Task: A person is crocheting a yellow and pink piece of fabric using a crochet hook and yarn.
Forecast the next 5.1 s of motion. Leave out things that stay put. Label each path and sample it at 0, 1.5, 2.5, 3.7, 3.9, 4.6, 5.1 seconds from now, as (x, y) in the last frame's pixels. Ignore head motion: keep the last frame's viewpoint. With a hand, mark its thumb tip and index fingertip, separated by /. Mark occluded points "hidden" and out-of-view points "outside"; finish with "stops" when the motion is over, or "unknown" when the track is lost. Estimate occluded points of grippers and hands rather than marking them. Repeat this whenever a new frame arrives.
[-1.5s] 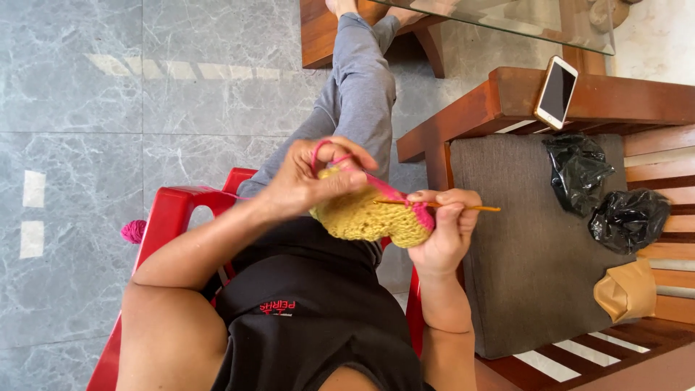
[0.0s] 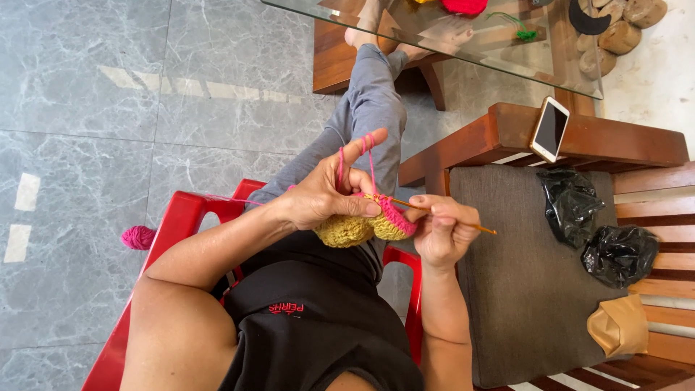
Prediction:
yellow and pink crochet piece: (367, 223) (348, 207) (358, 224) (388, 190) (394, 189) (368, 210) (365, 214)
gold crochet hook: (434, 213) (392, 190) (446, 240) (455, 141) (450, 166) (433, 208) (436, 210)
left hand: (381, 217)/(383, 133) (391, 214)/(379, 140) (380, 211)/(395, 158) (374, 191)/(392, 123) (377, 202)/(403, 143) (386, 216)/(396, 166) (379, 219)/(396, 179)
right hand: (452, 219)/(439, 213) (394, 216)/(392, 215) (460, 249)/(450, 239) (472, 134)/(454, 136) (467, 155)/(449, 159) (448, 206)/(438, 206) (456, 206)/(445, 205)

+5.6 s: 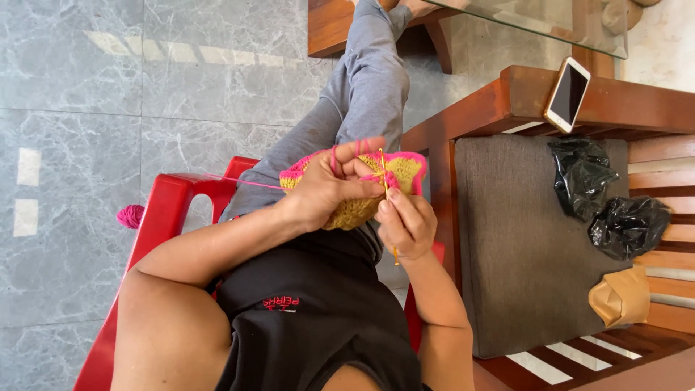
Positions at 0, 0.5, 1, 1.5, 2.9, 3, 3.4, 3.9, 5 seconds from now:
yellow and pink crochet piece: (361, 191) (364, 205) (367, 206) (368, 208) (362, 202) stops
gold crochet hook: (389, 206) (444, 214) (435, 203) (427, 213) (433, 223) (439, 225) (432, 211) (433, 205) (429, 228)
left hand: (382, 191)/(382, 143) (378, 197)/(387, 162) (375, 198)/(388, 125) (357, 214)/(383, 105) (383, 211)/(397, 148) (383, 210)/(398, 153) (385, 218)/(398, 155) (386, 215)/(399, 156) (389, 219)/(385, 126)
right hand: (386, 207)/(379, 206) (459, 212)/(447, 211) (454, 202)/(441, 200) (444, 208)/(430, 208) (448, 231)/(437, 222) (452, 233)/(440, 224) (450, 216)/(434, 207) (456, 204)/(438, 200) (431, 232)/(424, 222)

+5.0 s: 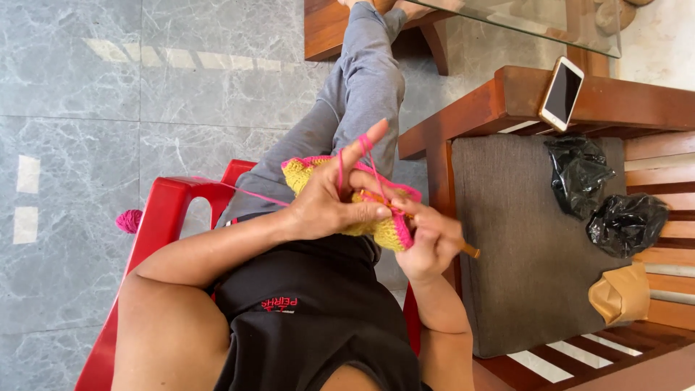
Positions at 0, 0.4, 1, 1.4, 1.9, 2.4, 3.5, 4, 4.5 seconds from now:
yellow and pink crochet piece: (358, 204) (351, 195) (356, 206) (359, 206) (344, 199) (366, 207) (362, 208) (357, 197) (357, 206)
gold crochet hook: (426, 226) (396, 201) (433, 235) (424, 234) (438, 206) (431, 205) (443, 212) (404, 192) (438, 203)
left hand: (385, 218)/(381, 126) (389, 221)/(383, 132) (372, 203)/(389, 146) (363, 203)/(389, 165) (379, 208)/(389, 177) (355, 182)/(342, 178) (381, 219)/(388, 129) (381, 220)/(389, 140) (377, 213)/(393, 149)
right hand: (427, 230)/(421, 220) (394, 218)/(394, 213) (440, 246)/(434, 234) (440, 247)/(431, 236) (451, 207)/(436, 203) (451, 201)/(435, 203) (454, 219)/(438, 213) (411, 215)/(407, 212) (469, 203)/(450, 199)

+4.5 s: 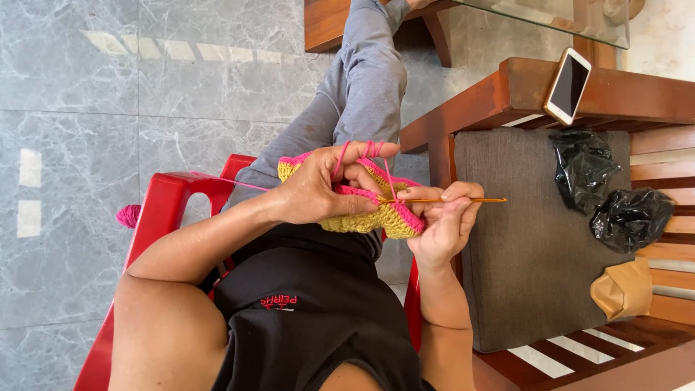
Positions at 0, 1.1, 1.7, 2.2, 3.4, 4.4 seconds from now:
gold crochet hook: (441, 200) (441, 220) (422, 203) (431, 209) (447, 230) (440, 234)
left hand: (379, 211)/(395, 145) (378, 201)/(384, 167) (359, 176)/(343, 185) (383, 213)/(397, 149) (372, 204)/(383, 175) (380, 211)/(387, 175)
right hand: (472, 200)/(453, 197) (459, 227)/(446, 220) (441, 196)/(425, 200) (452, 210)/(435, 204) (461, 236)/(451, 228) (454, 235)/(444, 232)

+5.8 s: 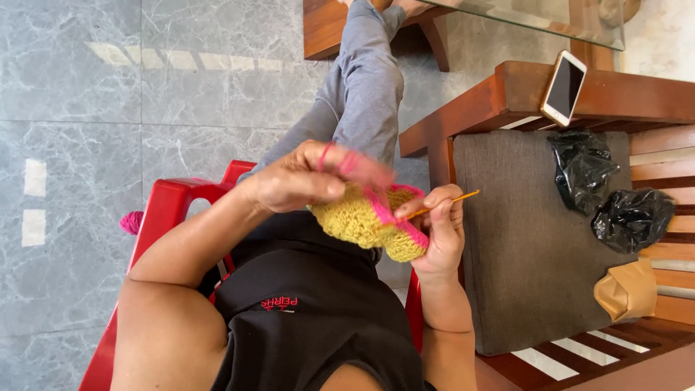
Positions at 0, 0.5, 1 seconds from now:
yellow and pink crochet piece: (367, 219) (359, 201) (357, 201)
gold crochet hook: (429, 210) (404, 230) (411, 216)
left hand: (355, 203)/(350, 192) (388, 224)/(387, 147) (386, 208)/(391, 148)
right hand: (448, 199)/(432, 202) (402, 235)/(400, 226) (410, 228)/(409, 218)

